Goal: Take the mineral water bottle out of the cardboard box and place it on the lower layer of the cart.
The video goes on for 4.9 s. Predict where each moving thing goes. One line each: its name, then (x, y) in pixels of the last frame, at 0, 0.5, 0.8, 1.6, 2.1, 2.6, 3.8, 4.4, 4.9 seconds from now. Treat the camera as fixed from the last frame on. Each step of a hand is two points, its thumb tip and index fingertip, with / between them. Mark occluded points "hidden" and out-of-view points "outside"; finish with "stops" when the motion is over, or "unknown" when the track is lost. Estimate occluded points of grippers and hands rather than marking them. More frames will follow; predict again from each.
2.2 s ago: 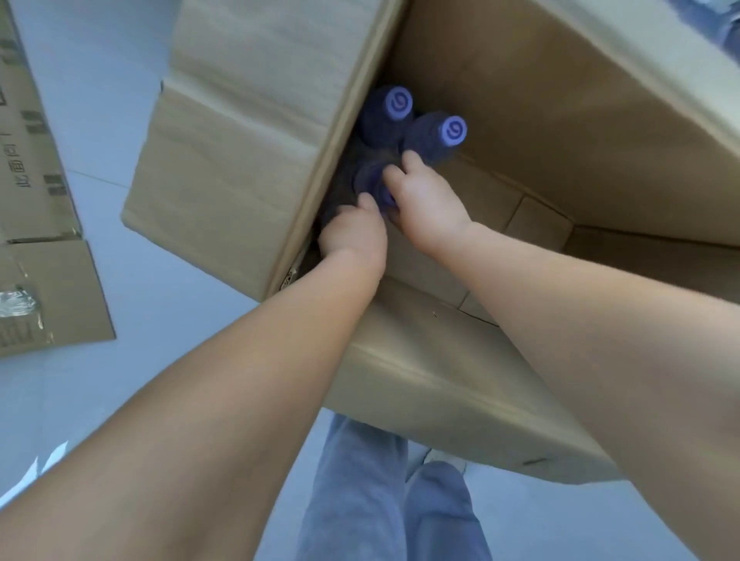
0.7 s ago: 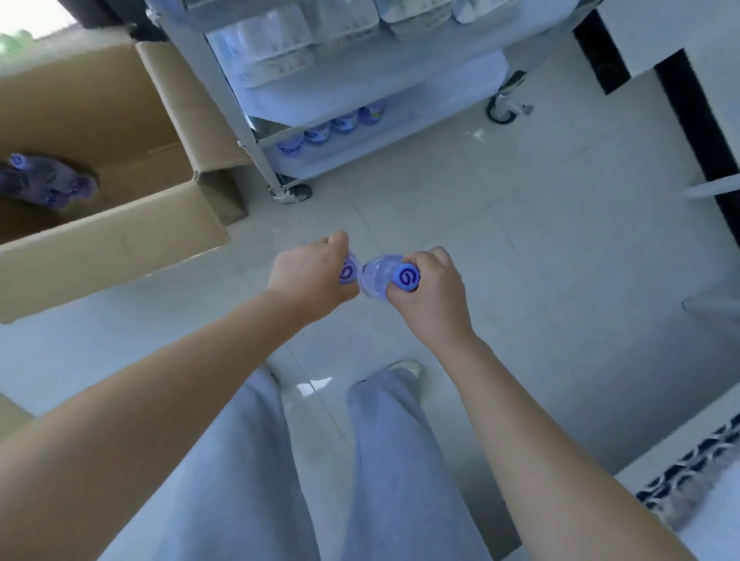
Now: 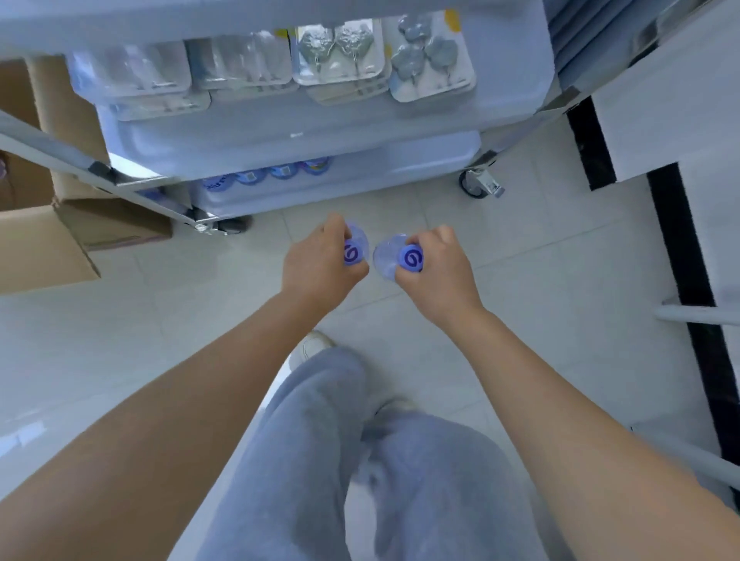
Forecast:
clear water bottle with purple cap: (354, 246) (375, 201) (377, 178) (369, 156) (347, 135) (345, 129) hidden hidden hidden
clear water bottle with purple cap: (397, 257) (401, 192) (399, 170) (403, 155) (385, 137) (383, 129) hidden hidden hidden
left hand: (358, 252)/(340, 236) (385, 200)/(370, 196) (385, 177)/(370, 172) (380, 183)/(344, 155) (365, 158)/(337, 155) (352, 157)/(341, 162) outside outside outside
right hand: (401, 263)/(406, 245) (402, 198)/(399, 181) (394, 163)/(396, 144) (386, 172)/(419, 126) (377, 162)/(395, 134) (374, 161)/(394, 132) (11, 300)/(9, 257) outside outside

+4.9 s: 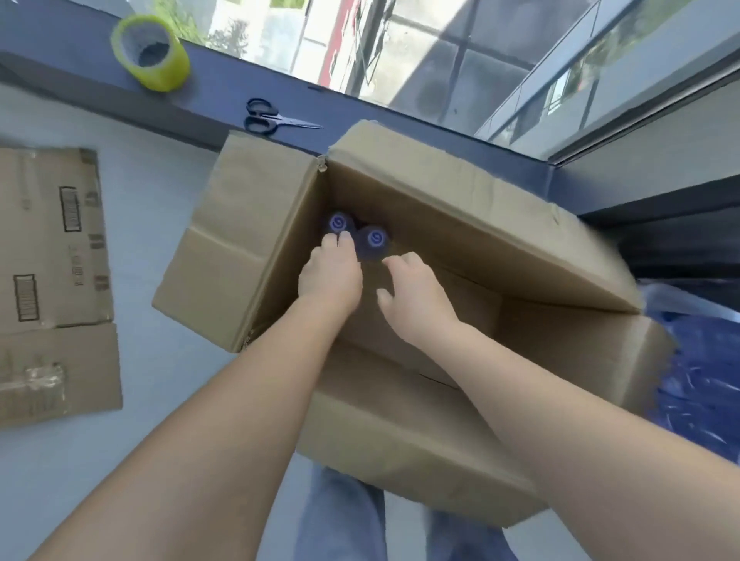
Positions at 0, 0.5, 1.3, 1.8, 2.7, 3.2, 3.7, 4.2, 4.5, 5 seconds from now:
clear water bottle with purple cap: (339, 226) (342, 222) (427, 372) outside outside outside outside (724, 544) (732, 550) (736, 559)
clear water bottle with purple cap: (372, 241) (372, 237) (450, 386) outside outside outside outside outside (732, 552) outside
left hand: (352, 257)/(340, 230) (350, 223)/(347, 216) (434, 413)/(433, 388) outside outside outside outside outside outside outside
right hand: (379, 282)/(385, 253) (370, 243)/(368, 227) (436, 413)/(463, 406) outside outside outside outside outside outside/(736, 546) outside

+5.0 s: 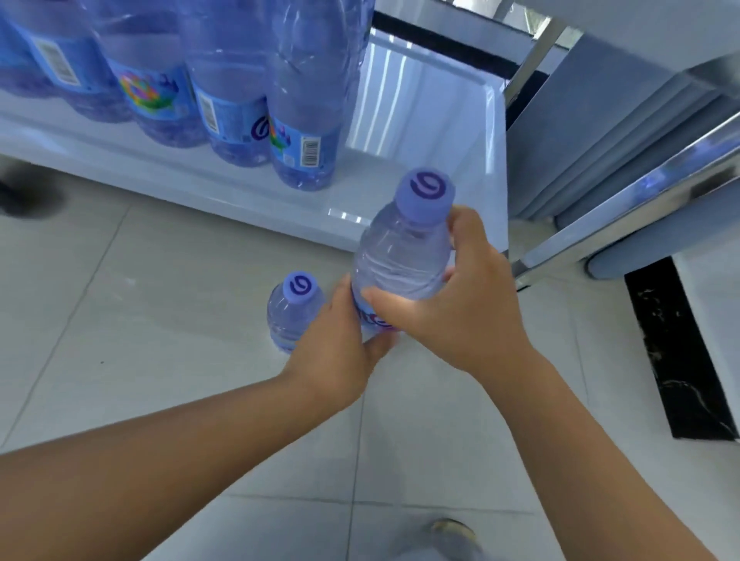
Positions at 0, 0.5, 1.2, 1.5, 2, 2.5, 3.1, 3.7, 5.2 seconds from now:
clear water bottle with purple cap: (294, 312) (294, 312) (294, 312) (294, 312) (294, 312) (294, 312) (294, 312) (294, 312) (418, 103)
clear water bottle with purple cap: (401, 254) (416, 94) (399, 56) (392, 27) (399, 23) (402, 19) outside outside outside
left hand: (393, 329)/(379, 285) (405, 189)/(367, 158) (385, 182)/(363, 124) (389, 173)/(374, 151) (398, 165)/(379, 144) (405, 158)/(387, 142) (401, 160)/(387, 144) (395, 177)/(384, 176) (393, 219)/(377, 133)
right hand: (361, 290)/(411, 214) (386, 137)/(427, 72) (363, 102)/(391, 97) (363, 60)/(387, 63) (369, 45)/(401, 44) (382, 63)/(404, 57) (380, 58)/(403, 57) (373, 96)/(383, 85) (370, 118)/(423, 91)

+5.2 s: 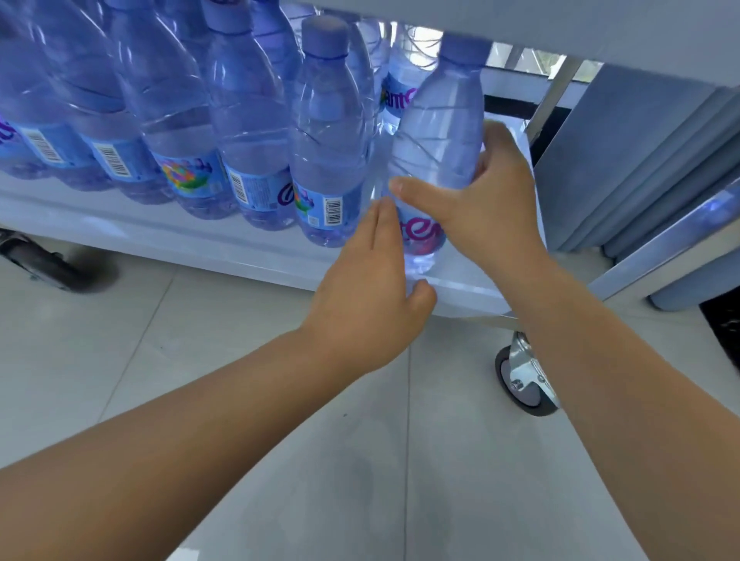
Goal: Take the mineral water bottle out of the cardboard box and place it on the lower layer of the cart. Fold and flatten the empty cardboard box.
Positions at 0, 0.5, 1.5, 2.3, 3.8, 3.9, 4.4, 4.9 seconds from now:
clear water bottle with purple cap: (437, 156) (419, 136) (413, 83) hidden hidden hidden hidden hidden
left hand: (422, 273)/(398, 189) (422, 267)/(397, 202) (425, 215)/(392, 181) unknown
right hand: (389, 176)/(440, 144) (390, 211)/(422, 183) (391, 143)/(418, 126) unknown

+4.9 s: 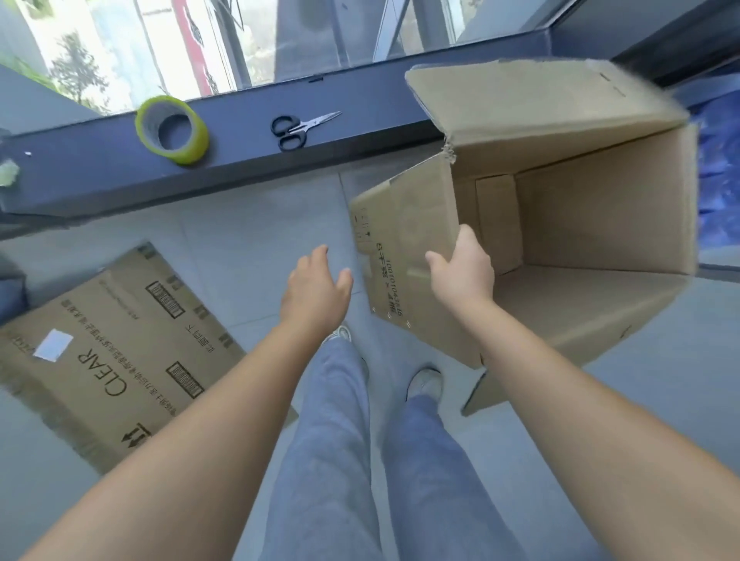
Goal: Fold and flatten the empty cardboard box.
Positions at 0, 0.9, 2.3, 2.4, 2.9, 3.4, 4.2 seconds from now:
open brown cardboard box: (532, 231) (367, 328) (499, 324) (497, 320) (498, 315) (365, 394) (340, 311)
left hand: (345, 263)/(321, 242) (379, 443)/(323, 404) (371, 488)/(380, 467) (379, 480)/(387, 458) (391, 475)/(429, 447) outside (451, 374)/(414, 356)
right hand: (436, 245)/(451, 235) (494, 388)/(536, 304) (340, 431)/(350, 380) (342, 426)/(349, 373) (346, 438)/(347, 391) (358, 546)/(319, 501) (494, 354)/(470, 314)

